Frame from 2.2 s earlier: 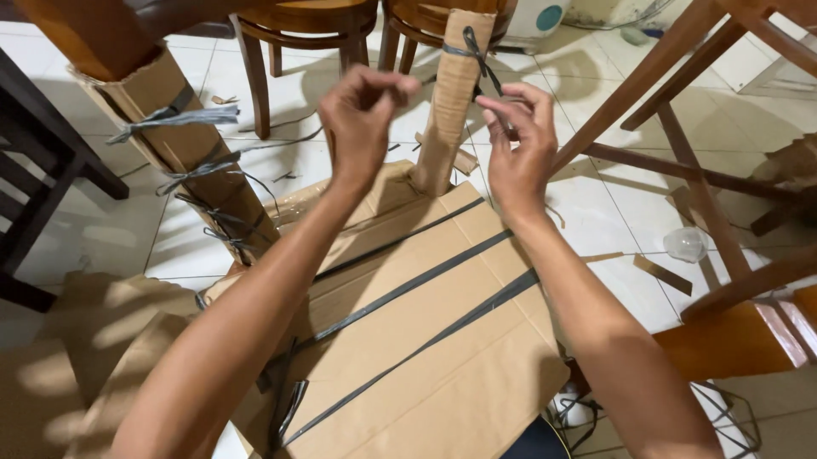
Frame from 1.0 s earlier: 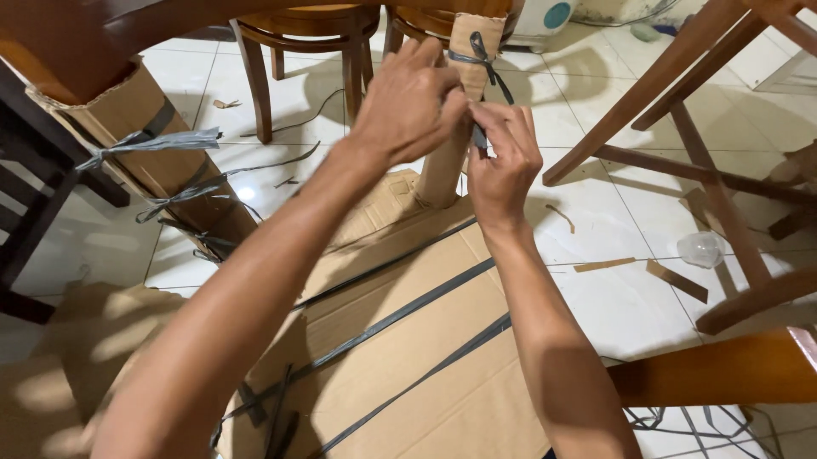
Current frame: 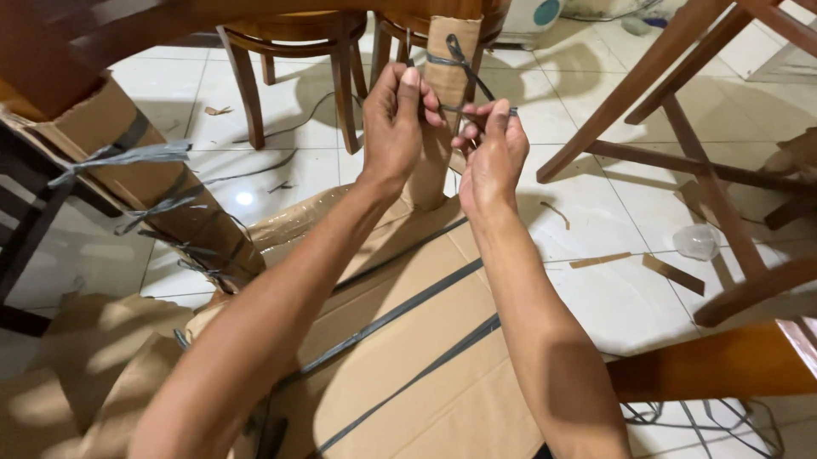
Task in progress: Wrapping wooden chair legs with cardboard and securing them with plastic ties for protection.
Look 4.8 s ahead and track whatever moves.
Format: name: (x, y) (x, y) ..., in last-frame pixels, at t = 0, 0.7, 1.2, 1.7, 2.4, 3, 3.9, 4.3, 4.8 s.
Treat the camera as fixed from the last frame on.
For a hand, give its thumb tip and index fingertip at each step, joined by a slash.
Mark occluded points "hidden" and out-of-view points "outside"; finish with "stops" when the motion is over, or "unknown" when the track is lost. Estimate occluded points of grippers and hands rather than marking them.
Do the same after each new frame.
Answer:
grey plastic tie strip: (454, 111) (452, 102) (446, 109) (440, 100) (451, 97) (455, 101) (445, 112) stops
left hand: (416, 72)/(427, 91) (407, 77)/(422, 95) (402, 80)/(420, 90) (450, 119)/(450, 118) (431, 108)/(439, 99) (439, 109)/(443, 101) (434, 122)/(444, 103) (440, 112)/(442, 103) (435, 108)/(437, 101)
right hand: (507, 103)/(485, 113) (469, 108)/(465, 103) (467, 106)/(455, 105) (457, 98)/(448, 90) (452, 105)/(446, 100) (458, 100)/(463, 94) (458, 110)/(450, 107) (447, 121)/(452, 116) (451, 114)/(451, 107)

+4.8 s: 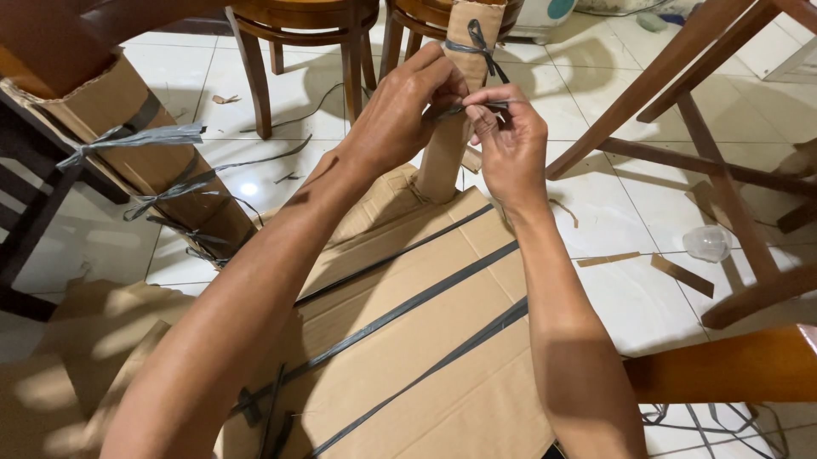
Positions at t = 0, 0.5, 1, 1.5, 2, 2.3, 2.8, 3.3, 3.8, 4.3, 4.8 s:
grey plastic tie strip: (460, 107) (461, 115) (472, 110) (477, 110) (484, 107) (476, 103) (485, 107) (486, 106) (458, 92) stops
left hand: (450, 102)/(453, 95) (451, 101)/(450, 94) (459, 107)/(455, 103) (475, 92)/(467, 98) (467, 89)/(460, 84) (463, 81)/(461, 68) (474, 80)/(459, 83) (472, 80)/(459, 86) (430, 124)/(458, 79) (446, 423)/(446, 358) outside
right hand: (467, 108)/(467, 101) (473, 106)/(475, 94) (474, 111)/(479, 103) (476, 112)/(488, 103) (479, 111)/(491, 105) (478, 120)/(487, 107) (485, 126)/(488, 103) (496, 122)/(496, 108) (539, 124)/(542, 102) (549, 403)/(550, 398) outside

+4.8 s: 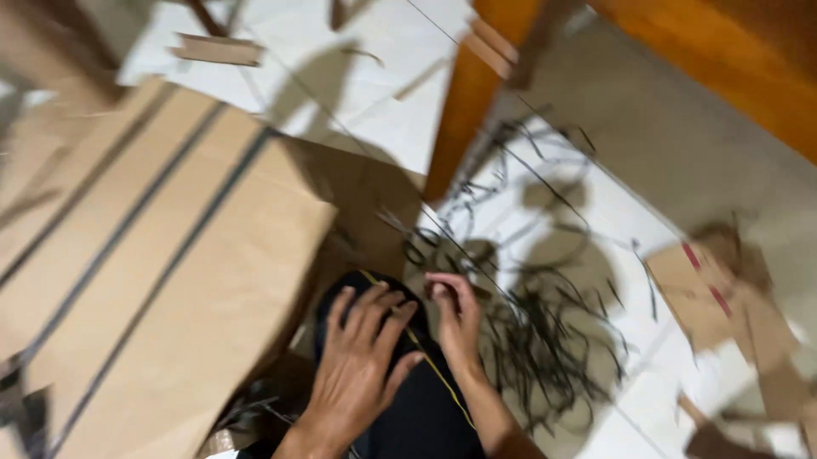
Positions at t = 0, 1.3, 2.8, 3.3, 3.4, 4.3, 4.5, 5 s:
grey plastic tie strip: hidden hidden (100, 338) outside outside outside outside outside
left hand: (417, 355)/(409, 305) (474, 327)/(467, 316) outside outside outside outside outside outside
right hand: (437, 289)/(428, 280) (658, 324)/(660, 310) (313, 179)/(313, 132) outside outside outside outside outside

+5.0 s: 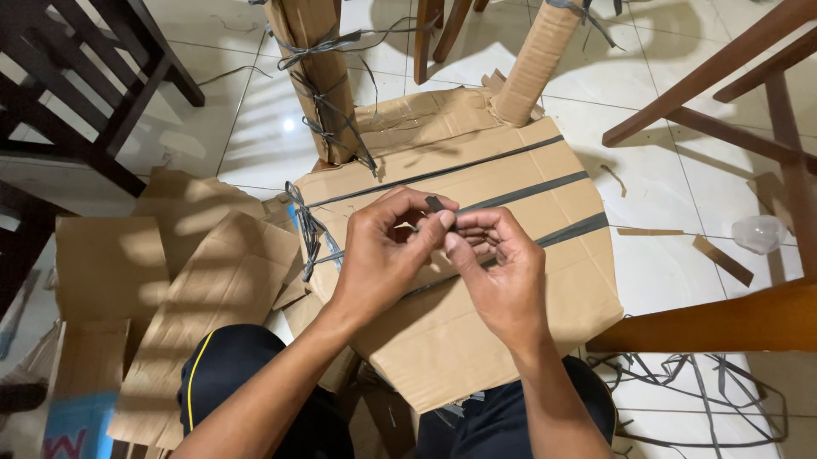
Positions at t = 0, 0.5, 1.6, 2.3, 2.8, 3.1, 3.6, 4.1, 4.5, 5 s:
grey plastic tie strip: (446, 219) (452, 221) (484, 169) (581, 61) (574, 53) (584, 46) (588, 79) (551, 53) (598, 55) (581, 68)
left hand: (448, 217)/(453, 209) (447, 222)/(457, 208) (401, 162)/(407, 154) (570, 68)/(548, 25) (534, 22)/(543, 10) (527, 17)/(527, 12) (511, 44)/(522, 43) (530, 100)/(549, 104) (612, 60)/(589, 68) (569, 37)/(535, 69)
right hand: (446, 237)/(451, 223) (463, 226)/(456, 227) (543, 217)/(531, 212) (569, 49)/(561, 58) (552, 46)/(554, 37) (600, 76)/(597, 61) (587, 87)/(586, 56) (564, 63)/(559, 45) (561, 56)/(531, 83) (573, 55)/(585, 59)

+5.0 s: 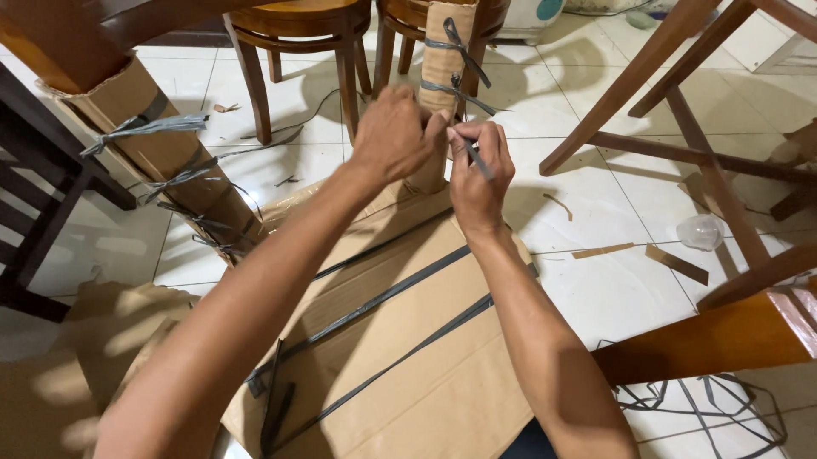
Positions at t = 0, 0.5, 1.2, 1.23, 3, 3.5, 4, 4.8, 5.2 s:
grey plastic tie strip: (462, 138) (455, 134) (456, 130) (456, 131) outside hidden hidden hidden hidden
left hand: (445, 111)/(426, 142) (432, 123)/(431, 126) (418, 124)/(431, 124) (416, 123)/(428, 121) outside/(602, 454) unknown
right hand: (448, 131)/(459, 133) (466, 130)/(463, 134) (503, 128)/(480, 131) (503, 128)/(479, 131) outside (593, 449)/(579, 426) outside outside outside

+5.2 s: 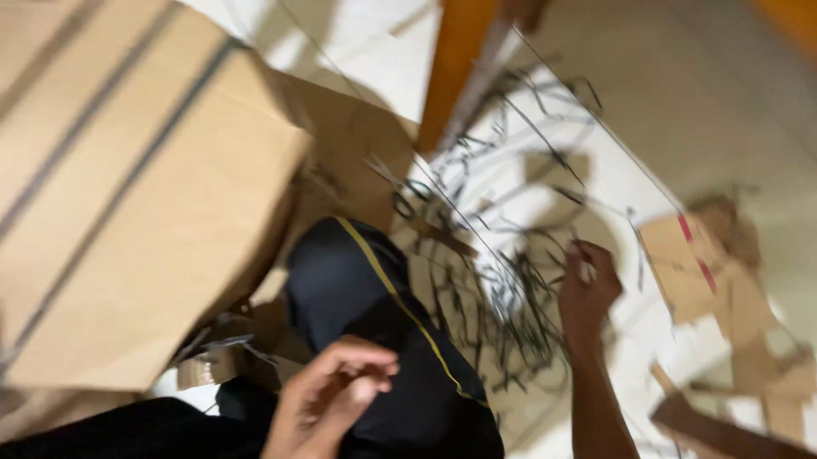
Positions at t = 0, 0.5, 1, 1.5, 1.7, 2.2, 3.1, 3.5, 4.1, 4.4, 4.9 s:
grey plastic tie strip: (569, 242) (250, 388) (21, 341) outside outside outside outside outside outside outside outside
left hand: (370, 386)/(389, 365) (216, 403)/(252, 389) outside outside outside outside outside outside outside outside outside
right hand: (571, 251)/(576, 246) (300, 386)/(303, 379) (339, 273)/(346, 306) outside outside outside outside outside outside outside outside

